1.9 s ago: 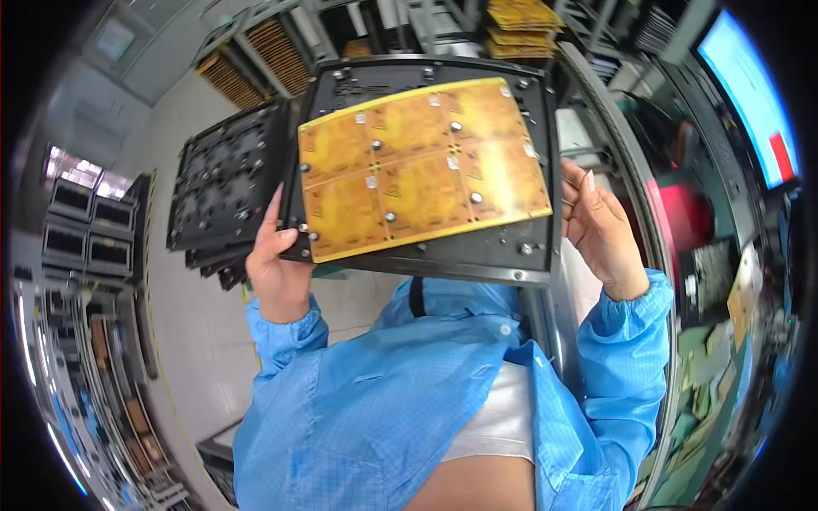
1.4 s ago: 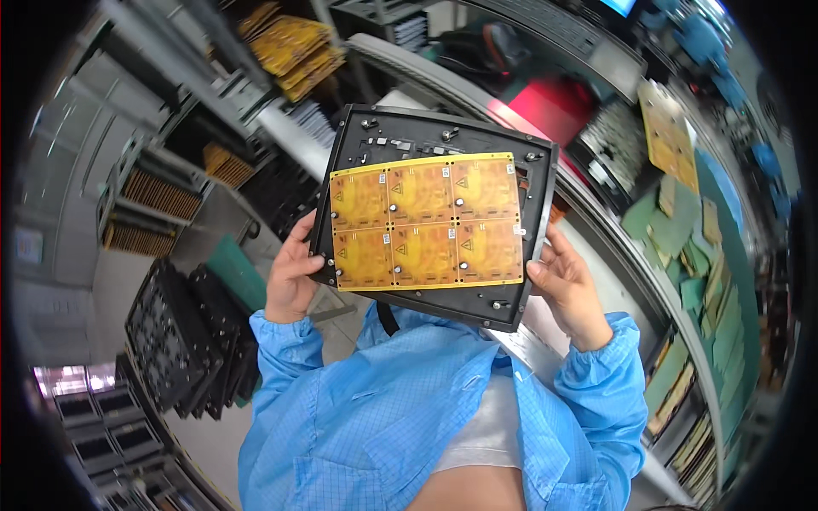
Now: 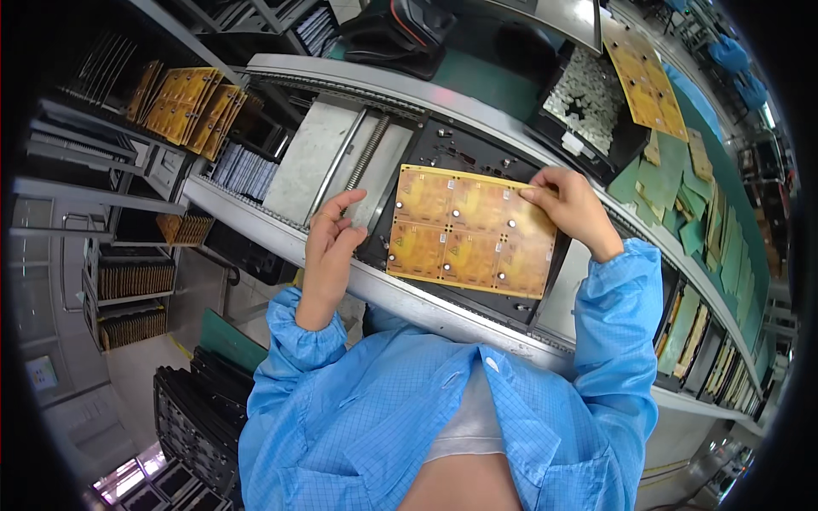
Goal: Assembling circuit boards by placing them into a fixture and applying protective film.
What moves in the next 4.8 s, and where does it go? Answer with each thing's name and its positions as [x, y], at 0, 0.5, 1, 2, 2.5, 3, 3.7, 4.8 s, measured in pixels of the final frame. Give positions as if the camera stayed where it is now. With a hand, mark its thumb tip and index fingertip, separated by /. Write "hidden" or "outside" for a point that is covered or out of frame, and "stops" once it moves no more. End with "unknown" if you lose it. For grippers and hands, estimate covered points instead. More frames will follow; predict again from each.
yellow circuit board strip: [470, 258] [480, 118] [462, 91] [474, 132] [542, 101] [645, 213] [522, 208] [512, 203]
yellow circuit board strip: [478, 202] [536, 112] [510, 91] [557, 147] [624, 149] [669, 217] [672, 267] [668, 263]
left hand: [360, 232]/[362, 193] [440, 184]/[435, 155] [426, 136]/[427, 121] [503, 166]/[483, 123] [555, 146]/[536, 111] [597, 185]/[618, 169] [521, 189]/[528, 180] [514, 247]/[545, 211]
right hand: [526, 193]/[534, 194] [572, 141]/[566, 149] [527, 109]/[523, 120] [527, 170]/[550, 136] [578, 162]/[610, 147] [654, 230]/[668, 223] [672, 271]/[682, 263] [666, 270]/[676, 260]

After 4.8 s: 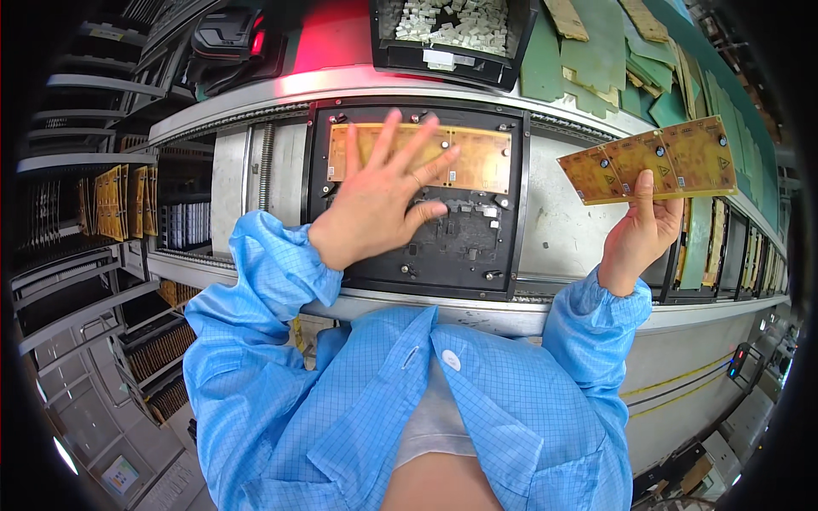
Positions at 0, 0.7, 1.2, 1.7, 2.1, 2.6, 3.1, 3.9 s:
yellow circuit board strip: [419, 155] [424, 158] [428, 159] [431, 158] [434, 159] [426, 161] [435, 168] [435, 168]
yellow circuit board strip: [652, 164] [646, 167] [643, 169] [638, 166] [641, 168] [639, 167] [440, 194] [434, 231]
left hand: [440, 204]/[459, 150] [413, 184]/[461, 156] [347, 202]/[347, 172] [401, 209]/[416, 153] [396, 186]/[432, 156] [431, 214]/[438, 164] [362, 183]/[370, 164] [377, 238]/[392, 193]
right hand: [650, 175]/[662, 158] [650, 176]/[661, 159] [647, 176]/[660, 158] [643, 175]/[654, 157] [645, 178]/[659, 161] [642, 176]/[655, 158] [573, 212]/[585, 155] [520, 245]/[504, 211]

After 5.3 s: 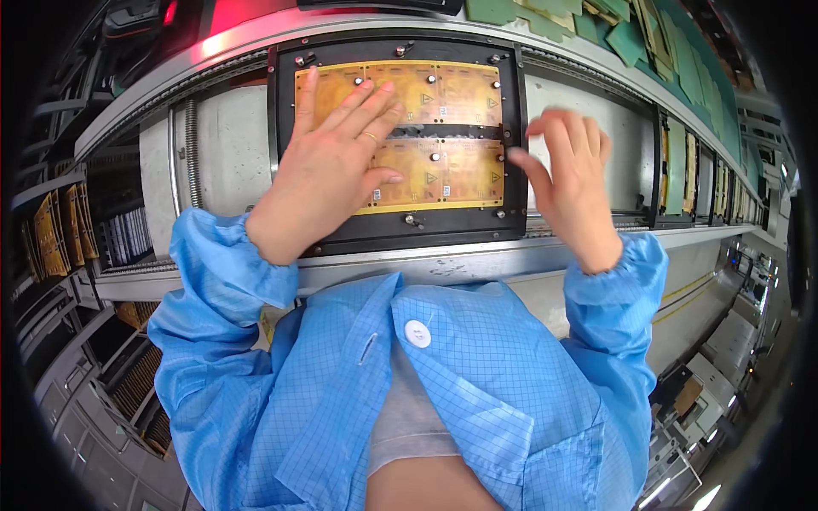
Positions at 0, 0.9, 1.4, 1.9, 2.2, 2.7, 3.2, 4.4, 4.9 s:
yellow circuit board strip: [404, 174] [422, 174] stops
left hand: [394, 174]/[404, 112] [426, 189]/[411, 178] [324, 62]/[329, 48] [313, 70]/[321, 65] [311, 124]/[314, 102] [326, 226]/[328, 206] [327, 219]/[332, 209] [375, 164]/[366, 114] [372, 41]/[361, 18]
right hand: [521, 158]/[534, 153] [462, 97]/[487, 77] [425, 50]/[437, 37] [427, 57]/[447, 54] [445, 64]/[462, 61] [432, 57]/[448, 53] [512, 138]/[514, 125] [528, 69]/[530, 64] [550, 83]/[560, 91]

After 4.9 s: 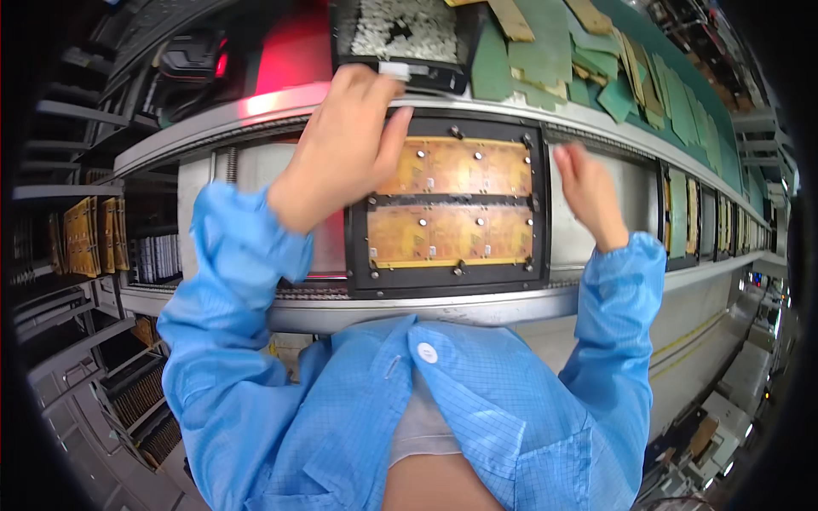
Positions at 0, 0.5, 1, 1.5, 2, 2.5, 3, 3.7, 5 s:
small white connector: hidden [478, 158] hidden hidden hidden [454, 128] [438, 133] [442, 135] [438, 145]
small white connector: hidden hidden hidden hidden [328, 194] [310, 177] [357, 141] [376, 141] [378, 142]
left hand: [406, 119]/[396, 98] [430, 44]/[419, 31] [426, 88]/[424, 79] [369, 203]/[375, 185] [332, 194]/[337, 185] [325, 174]/[334, 160] [361, 139]/[365, 131] [367, 142]/[373, 136] [373, 143]/[377, 135]
right hand: [552, 148]/[562, 153] [471, 163]/[475, 157] [508, 149]/[489, 152] [423, 220]/[415, 205] [397, 227]/[389, 218] [457, 131]/[446, 123] [451, 132]/[440, 122] [458, 133]/[448, 121] [417, 64]/[415, 55]

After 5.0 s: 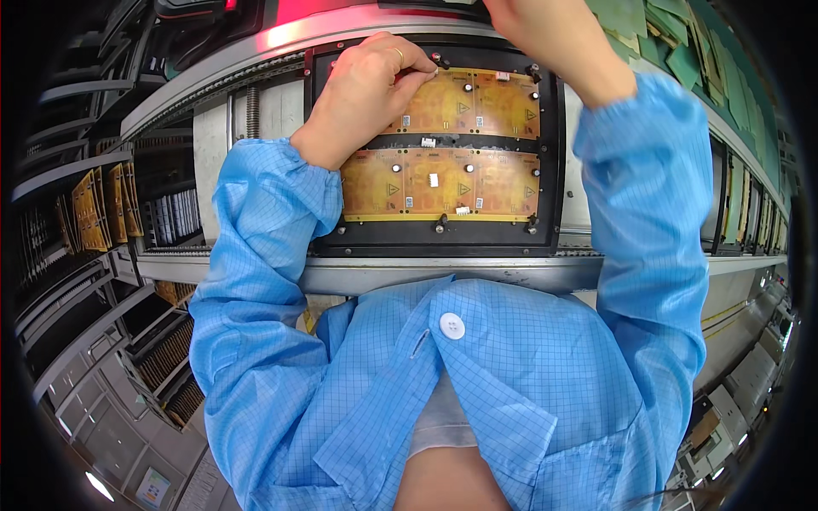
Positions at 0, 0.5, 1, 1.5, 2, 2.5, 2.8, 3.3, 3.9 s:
small white connector: [435, 72] [439, 68] [451, 73] stops
small white connector: [428, 142] [428, 142] [446, 142] [450, 146] [460, 151] [466, 154] stops
small white connector: [433, 180] [433, 180] [433, 180] [433, 180] [433, 180] [426, 146] [421, 123] [381, 84] [395, 69]
small white connector: [463, 210] [463, 210] [463, 210] [463, 210] [463, 210] [463, 210] [463, 210] [490, 210] [506, 179]
small white connector: hidden hidden hidden [571, 109] [558, 156] [519, 151] [521, 152] hidden hidden
left hand: [423, 74]/[427, 66] [420, 102]/[435, 85] [434, 151]/[437, 141] [438, 152]/[444, 143] [442, 159]/[454, 147] [444, 182]/[451, 170] [406, 128]/[415, 116] [365, 100]/[380, 85] [386, 69]/[397, 60]
right hand: outside outside outside [569, 113]/[564, 99] [562, 158]/[555, 149] [539, 158]/[523, 146] [534, 157]/[525, 145] [509, 212]/[501, 198] [524, 189]/[515, 176]

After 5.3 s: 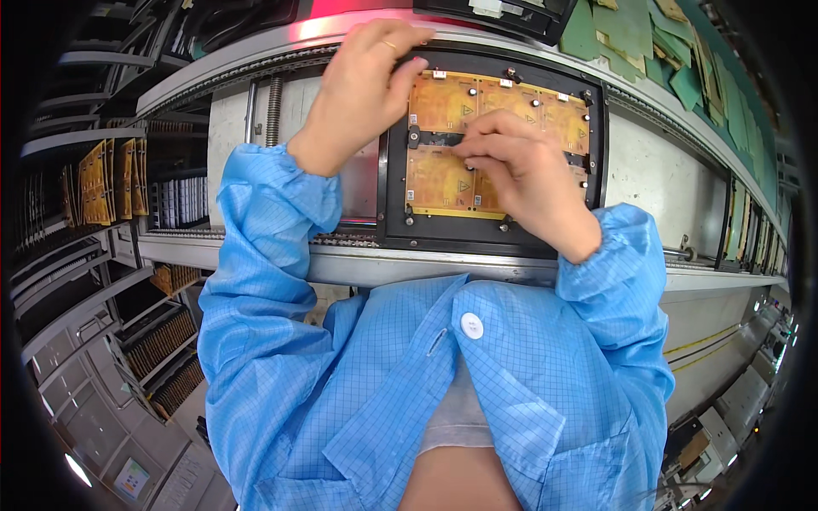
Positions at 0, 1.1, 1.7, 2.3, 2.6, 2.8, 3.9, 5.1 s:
small white connector: [458, 152] [428, 141] [432, 151] [433, 148] [433, 148] [433, 148] hidden hidden
green protective sheet: hidden hidden outside [622, 4] [650, 25] [700, 89] [518, 116] [526, 116]
left hand: [416, 68]/[430, 40] [349, 79]/[369, 58] [346, 94]/[373, 72] [348, 94]/[372, 76] [338, 96]/[356, 78] [343, 84]/[350, 60] [440, 157]/[444, 65] [447, 152]/[463, 69]
right hand: [481, 157]/[467, 146] [446, 146]/[428, 129] [440, 211]/[427, 171] [622, 29]/[639, 44] [687, 67]/[683, 67] [731, 152]/[727, 139] [598, 118]/[594, 92] [605, 122]/[602, 99]

